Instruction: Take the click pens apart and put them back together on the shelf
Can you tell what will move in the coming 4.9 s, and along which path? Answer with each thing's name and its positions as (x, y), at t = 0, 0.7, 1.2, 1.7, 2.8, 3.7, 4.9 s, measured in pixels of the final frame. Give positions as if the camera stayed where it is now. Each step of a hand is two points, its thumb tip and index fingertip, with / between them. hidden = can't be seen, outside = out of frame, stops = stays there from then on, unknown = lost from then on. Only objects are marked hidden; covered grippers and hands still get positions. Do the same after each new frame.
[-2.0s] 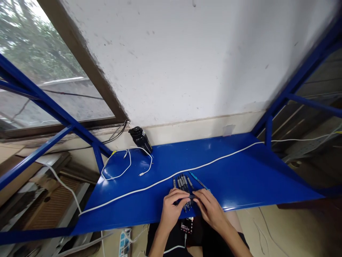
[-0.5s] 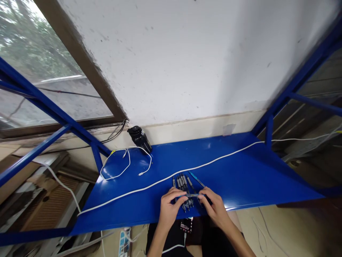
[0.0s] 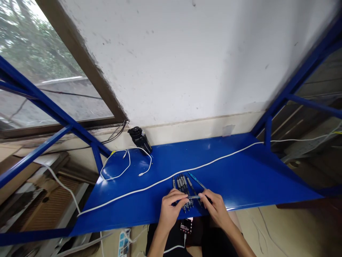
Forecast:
light blue click pen: (194, 197) (202, 187) (223, 194) (218, 195) (188, 187) (169, 164) (169, 165)
grey and black click pen: (174, 187) (174, 187) (174, 187) (174, 187) (174, 187) (174, 187) (189, 207)
left hand: (189, 199)/(190, 198) (185, 196)/(185, 191) (181, 193)/(183, 192) (196, 206)/(192, 192) (185, 184)/(187, 186) (172, 167)/(171, 168) (191, 206)/(193, 206)
right hand: (200, 195)/(203, 206) (213, 174)/(208, 176) (233, 180)/(233, 185) (234, 182)/(230, 188) (190, 210)/(183, 202) (195, 239)/(190, 234) (201, 216)/(192, 216)

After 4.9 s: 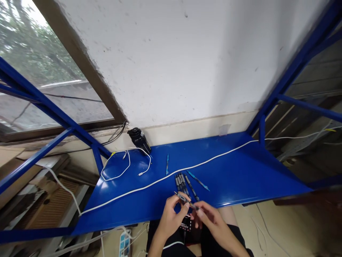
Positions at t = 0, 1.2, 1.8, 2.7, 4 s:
grey and black click pen: (185, 201) (181, 191) (180, 191) (180, 194) (181, 189)
left hand: (188, 201)/(190, 202) (179, 190)/(183, 192) (178, 191)/(182, 193) (177, 192)/(180, 192) (181, 189)/(180, 189)
right hand: (197, 211)/(190, 211) (193, 196)/(186, 191) (195, 199)/(187, 191) (185, 199)/(188, 208) (190, 195)/(185, 192)

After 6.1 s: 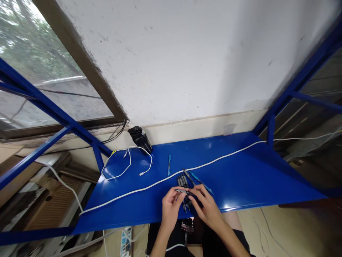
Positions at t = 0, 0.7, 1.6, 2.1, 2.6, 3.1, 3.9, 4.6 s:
left hand: (184, 192)/(184, 190) (187, 196)/(187, 194) (186, 194)/(187, 194) (185, 194)/(186, 195) (187, 195)/(188, 195) (188, 197)/(188, 195) stops
right hand: (193, 198)/(187, 190) (193, 199)/(186, 192) (194, 198)/(188, 197) (194, 198)/(189, 194) (194, 199)/(189, 194) (194, 199)/(188, 195) stops

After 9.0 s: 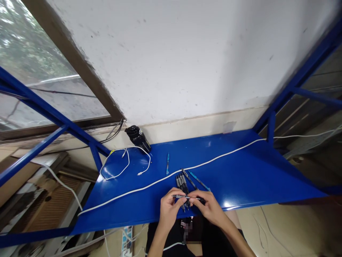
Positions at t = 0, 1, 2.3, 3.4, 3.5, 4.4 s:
grey and black click pen: (187, 197) (225, 180) (167, 163) stops
left hand: (185, 197)/(185, 196) (180, 192)/(185, 193) (180, 191)/(185, 193) (179, 190)/(177, 182) (178, 191)/(177, 183) (186, 194)/(186, 191)
right hand: (190, 199)/(188, 200) (245, 173)/(235, 185) (168, 172)/(168, 162) (198, 195)/(195, 182) (198, 194)/(195, 182) (204, 193)/(200, 185)

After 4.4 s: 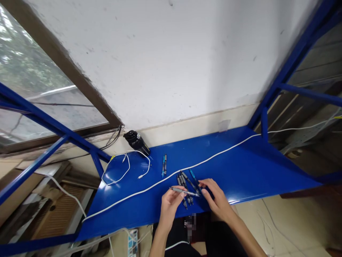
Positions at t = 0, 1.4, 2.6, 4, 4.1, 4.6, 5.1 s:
grey and black click pen: (184, 191) (182, 191) (184, 192) (174, 188) stops
left hand: (184, 193)/(184, 190) (178, 190)/(180, 189) (182, 190)/(182, 191) (170, 186)/(171, 187) stops
right hand: (202, 190)/(197, 184) (196, 195)/(188, 192) (194, 196)/(190, 190) (203, 193)/(187, 185) stops

